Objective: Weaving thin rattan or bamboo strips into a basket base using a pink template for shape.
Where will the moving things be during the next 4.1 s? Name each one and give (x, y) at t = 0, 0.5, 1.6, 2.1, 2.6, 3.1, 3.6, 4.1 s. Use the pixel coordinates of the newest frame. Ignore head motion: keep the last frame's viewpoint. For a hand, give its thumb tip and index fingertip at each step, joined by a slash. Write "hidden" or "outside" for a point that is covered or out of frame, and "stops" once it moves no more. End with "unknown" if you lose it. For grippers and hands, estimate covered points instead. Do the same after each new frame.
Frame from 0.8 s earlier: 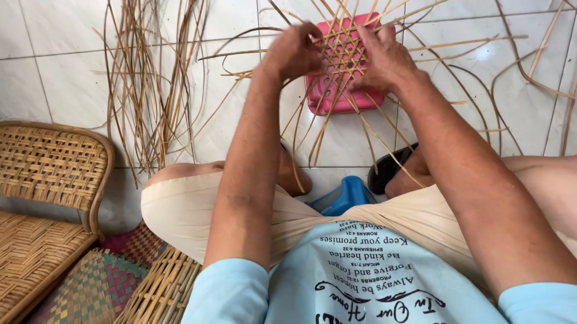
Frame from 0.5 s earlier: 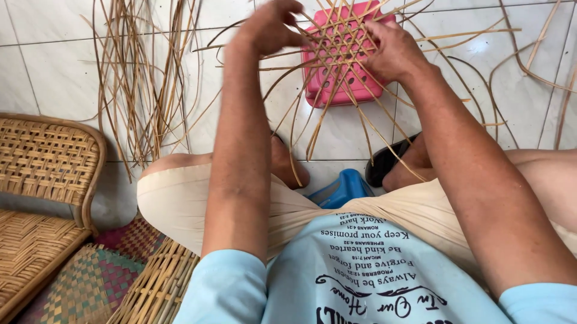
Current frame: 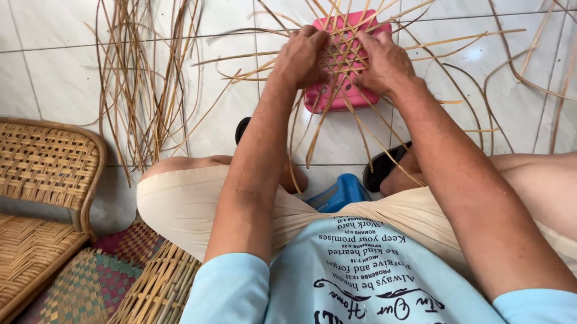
left hand: (329, 78)/(329, 31) (333, 83)/(332, 33) (335, 77)/(345, 32) (335, 82)/(334, 31) (333, 82)/(333, 36) (331, 80)/(337, 32) (334, 86)/(350, 19) (331, 83)/(345, 23)
right hand: (348, 82)/(357, 32) (337, 78)/(339, 29) (343, 70)/(349, 36) (345, 73)/(345, 32) (344, 72)/(344, 40) (349, 49)/(352, 25) (347, 65)/(361, 43) (346, 65)/(359, 50)

